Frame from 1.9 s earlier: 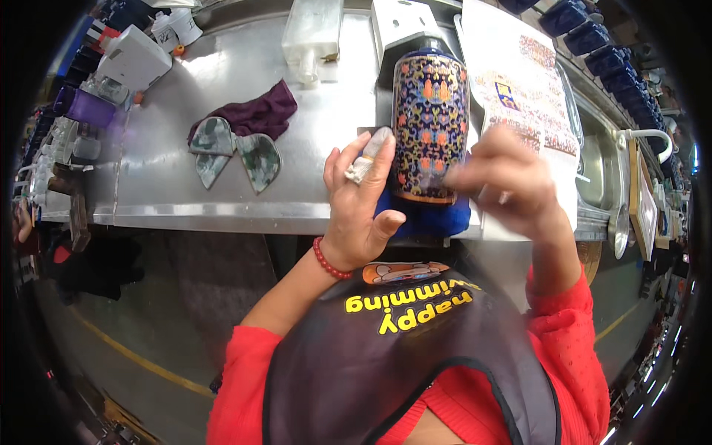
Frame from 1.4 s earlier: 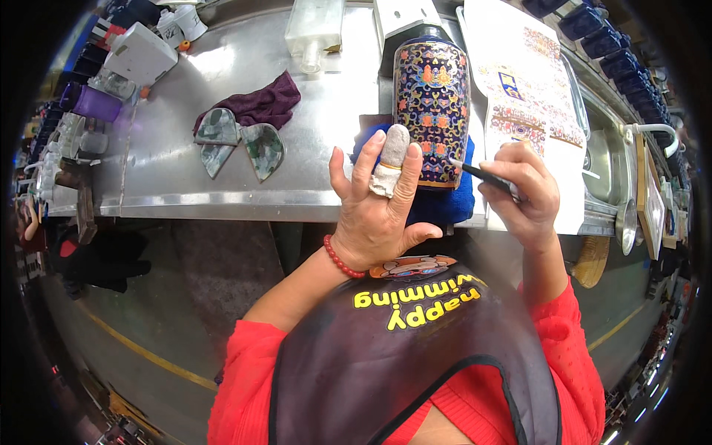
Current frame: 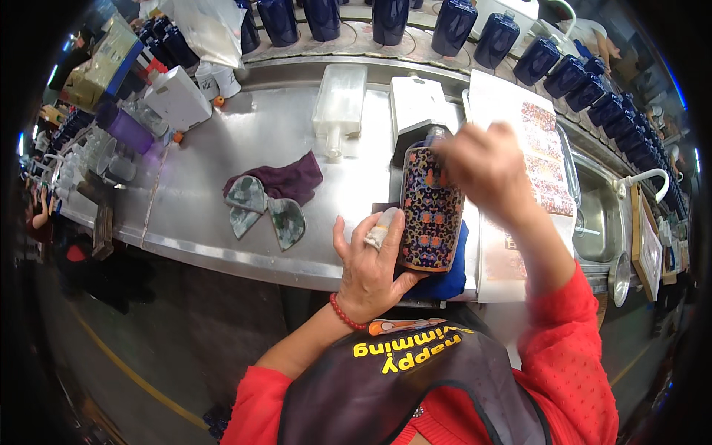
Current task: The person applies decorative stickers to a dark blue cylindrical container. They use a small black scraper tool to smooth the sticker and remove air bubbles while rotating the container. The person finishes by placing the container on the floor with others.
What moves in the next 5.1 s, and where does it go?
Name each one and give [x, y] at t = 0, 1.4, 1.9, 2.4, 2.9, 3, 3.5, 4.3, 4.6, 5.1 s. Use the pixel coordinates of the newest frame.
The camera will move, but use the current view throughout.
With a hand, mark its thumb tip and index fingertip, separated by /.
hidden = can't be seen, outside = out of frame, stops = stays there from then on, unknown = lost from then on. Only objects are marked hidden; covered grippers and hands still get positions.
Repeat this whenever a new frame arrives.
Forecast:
left hand: [424, 273]/[399, 211] [431, 211]/[402, 150] [442, 203]/[416, 145] [451, 212]/[425, 153] [450, 218]/[410, 146] [459, 224]/[414, 143] [432, 212]/[392, 154] [460, 211]/[435, 149] [457, 210]/[431, 142] [425, 286]/[422, 234]
right hand: [444, 169]/[440, 155] [475, 189]/[459, 160] [476, 196]/[457, 159] [476, 197]/[457, 160] [475, 198]/[456, 160] [475, 198]/[457, 160] [477, 198]/[458, 159] [473, 196]/[460, 159] [473, 197]/[464, 159] [457, 269]/[439, 249]

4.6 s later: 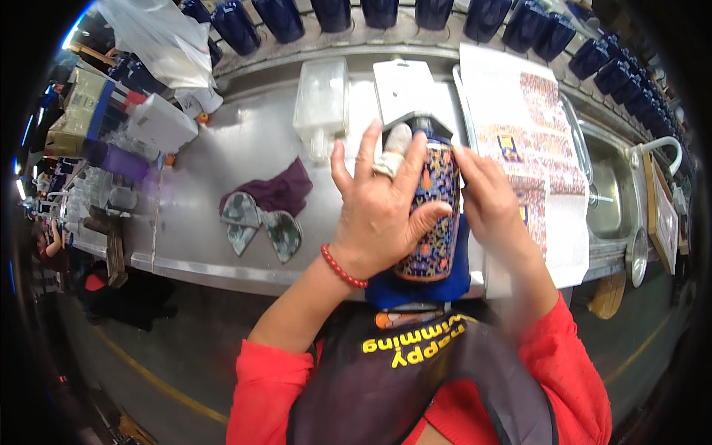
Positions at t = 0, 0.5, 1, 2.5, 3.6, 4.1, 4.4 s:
dark blue bottle with ornate decal: [434, 202] [421, 203] stops
small black scraper: hidden hidden [440, 252] [458, 109] hidden hidden hidden
left hand: [451, 212]/[416, 138] [426, 291]/[418, 237] [422, 267]/[420, 214] [414, 286]/[434, 276] [407, 269]/[426, 250] [413, 269]/[410, 229] [412, 266]/[431, 241]
right hand: [472, 189]/[456, 150] [461, 266]/[438, 251] [460, 264]/[454, 253] [448, 133]/[450, 114] [449, 278]/[441, 258] [437, 274]/[449, 229] [440, 269]/[441, 235]

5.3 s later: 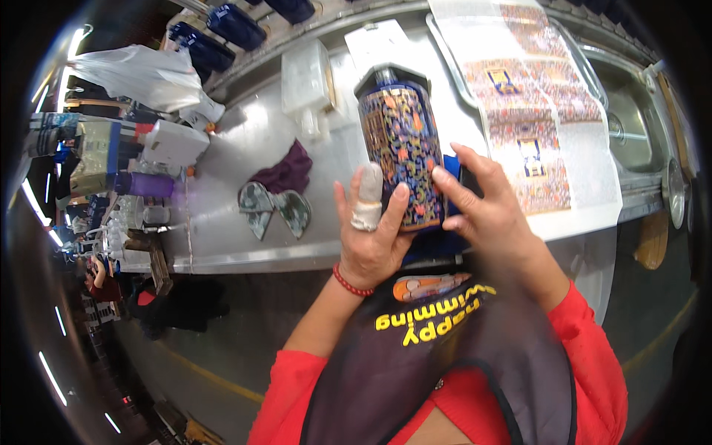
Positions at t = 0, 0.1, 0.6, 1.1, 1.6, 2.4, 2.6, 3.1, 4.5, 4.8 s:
small black scraper: hidden hidden hidden [477, 199] [466, 207] [464, 211] stops
left hand: [409, 226]/[408, 187] [410, 225]/[416, 194] [409, 220]/[421, 198] [413, 226]/[396, 185] [418, 237]/[429, 218] [419, 243]/[422, 215] [423, 245]/[427, 218] [416, 245]/[422, 223] [427, 232]/[409, 213] [425, 232]/[408, 213]
right hand: [440, 221]/[433, 174] [445, 231]/[431, 191] [450, 235]/[432, 209] [456, 228]/[449, 199] [451, 228]/[442, 202] [450, 230]/[439, 207] [450, 229]/[439, 207] [454, 227]/[442, 206] [465, 197]/[459, 190] [461, 201]/[455, 193]

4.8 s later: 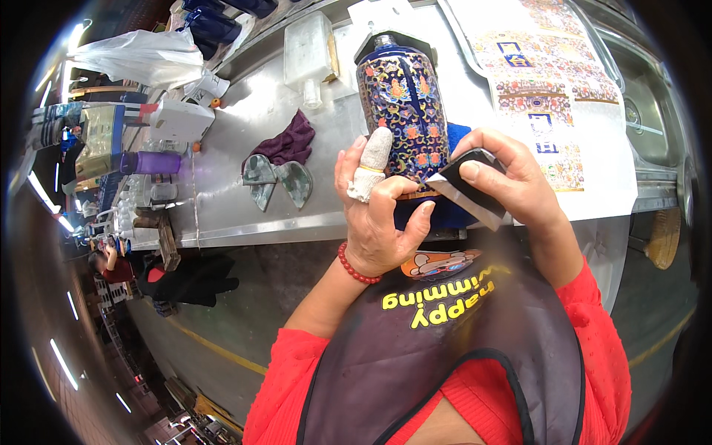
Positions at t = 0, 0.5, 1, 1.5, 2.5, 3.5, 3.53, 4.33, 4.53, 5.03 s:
small black scraper: [467, 187] [480, 198] [478, 201] [468, 195] [461, 194] [476, 196] [476, 196] [471, 190] [473, 194] [471, 197]
left hand: [428, 204]/[409, 184] [409, 205]/[425, 188] [409, 199]/[415, 197] [414, 199]/[406, 187] [420, 212]/[418, 178] [429, 214]/[423, 179] [428, 214]/[426, 180] [429, 197]/[411, 182] [428, 190]/[412, 181] [429, 224]/[426, 191]
right hand: [465, 172]/[459, 164] [476, 182]/[470, 175] [475, 186]/[470, 179] [465, 178]/[461, 168] [454, 177]/[447, 170] [475, 175]/[469, 173] [475, 175]/[469, 173] [470, 167]/[463, 163] [471, 174]/[466, 168] [469, 180]/[463, 174]

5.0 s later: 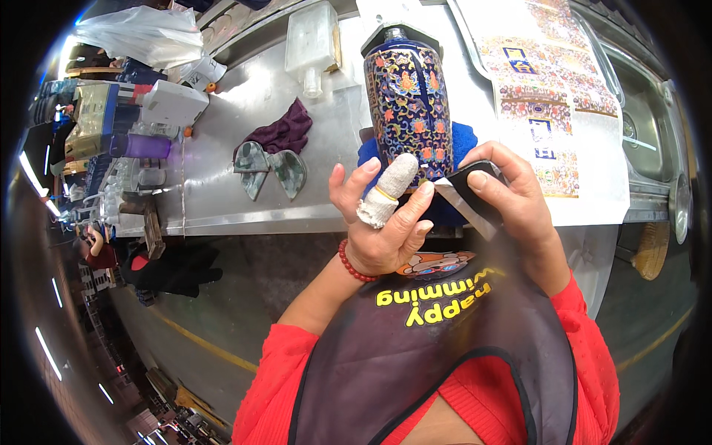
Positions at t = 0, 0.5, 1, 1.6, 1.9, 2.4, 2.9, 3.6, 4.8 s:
dark blue bottle with ornate decal: [408, 111] [408, 114] [408, 112] [414, 117] [417, 115] [418, 117] [419, 117] [419, 116] [428, 118]
small black scraper: [471, 196] [471, 174] hidden hidden hidden hidden hidden hidden hidden
left hand: [427, 221]/[426, 187] [421, 215]/[423, 183] [424, 216]/[421, 177] [422, 153]/[390, 81] [434, 130]/[401, 63] [426, 112]/[399, 58] [431, 116]/[397, 52] [447, 132]/[405, 52] [470, 153]/[412, 53]
right hand: [470, 179]/[463, 173] [474, 194]/[454, 168] [467, 197]/[450, 172] [467, 148]/[452, 97] [462, 144]/[445, 94] [463, 145]/[444, 96] [463, 146]/[444, 96] [462, 146]/[444, 95] [461, 154]/[445, 97]

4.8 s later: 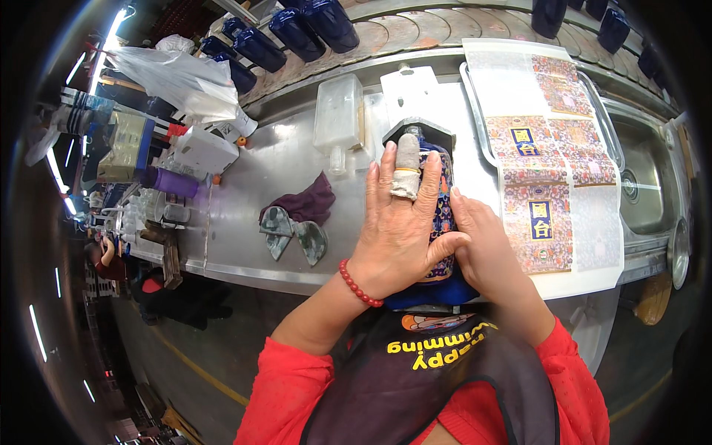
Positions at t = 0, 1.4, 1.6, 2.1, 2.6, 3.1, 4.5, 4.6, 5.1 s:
left hand: [469, 245]/[427, 152] [460, 227]/[420, 144] [456, 232]/[415, 146] [460, 235]/[422, 149] [453, 227]/[416, 146] [445, 258]/[399, 166] [453, 274]/[420, 196] [456, 272]/[425, 195] [457, 273]/[428, 199]
right hand: [464, 238]/[453, 191] [464, 199]/[439, 152] [469, 204]/[447, 154] [464, 213]/[442, 165] [465, 214]/[443, 165] [466, 221]/[448, 170] stops

